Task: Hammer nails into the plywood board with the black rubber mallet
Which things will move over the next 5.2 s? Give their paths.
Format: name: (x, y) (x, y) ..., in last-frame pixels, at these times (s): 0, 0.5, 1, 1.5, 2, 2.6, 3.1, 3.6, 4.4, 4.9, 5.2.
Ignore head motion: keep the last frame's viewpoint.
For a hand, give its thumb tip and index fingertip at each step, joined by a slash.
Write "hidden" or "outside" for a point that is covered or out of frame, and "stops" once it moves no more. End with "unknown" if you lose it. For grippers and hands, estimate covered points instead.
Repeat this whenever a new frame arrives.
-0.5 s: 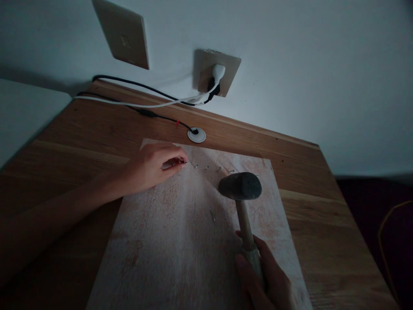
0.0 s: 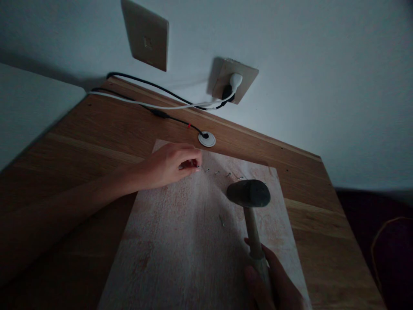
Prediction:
black rubber mallet: hidden (235, 204) (226, 196) (228, 196) (228, 195) (227, 194) (228, 196) (230, 197) (222, 197) (224, 197) (219, 198)
left hand: (196, 166)/(195, 171) (192, 168)/(206, 156) (192, 167)/(207, 155) (193, 167)/(206, 155) (188, 170)/(207, 154) (192, 166)/(206, 154) (194, 166)/(208, 153) (195, 167)/(207, 156) (192, 169)/(208, 155) stops

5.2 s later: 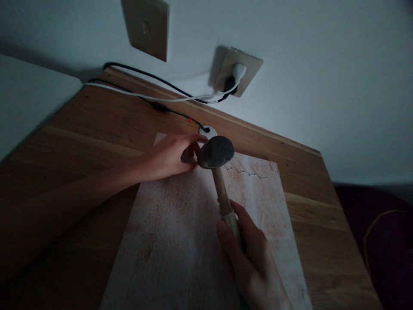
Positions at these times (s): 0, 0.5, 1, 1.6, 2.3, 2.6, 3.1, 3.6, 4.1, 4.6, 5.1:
black rubber mallet: (221, 191) (222, 193) (222, 192) (230, 194) (265, 211) (264, 213) (256, 210) (248, 207) (222, 190) (210, 190) (208, 191)
small metal nail: hidden hidden hidden (200, 161) (188, 163) (188, 163) (188, 163) (188, 163) hidden hidden hidden
small metal nail: (222, 212) (222, 212) (222, 212) (222, 212) (202, 183) (194, 171) (183, 154) (186, 157) (188, 159) (184, 161) (182, 163)
left hand: (193, 162)/(209, 148) (190, 158)/(208, 146) (189, 159)/(207, 146) (192, 160)/(205, 150) (235, 227)/(225, 231) (232, 221)/(227, 225) (182, 156)/(184, 158) (184, 159)/(188, 162) (185, 159)/(189, 157) (179, 161)/(191, 143) (178, 161)/(192, 146)
right hand: (219, 218)/(216, 208) (220, 225)/(221, 207) (219, 225)/(218, 208) (227, 227)/(227, 210) (263, 236)/(252, 224) (262, 239)/(254, 224) unknown

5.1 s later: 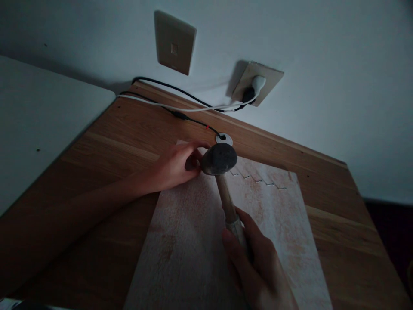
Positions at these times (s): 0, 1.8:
black rubber mallet: (226, 198) (298, 259)
left hand: (197, 167)/(211, 153) (206, 168)/(210, 147)
right hand: (227, 229)/(224, 213) (292, 266)/(281, 267)

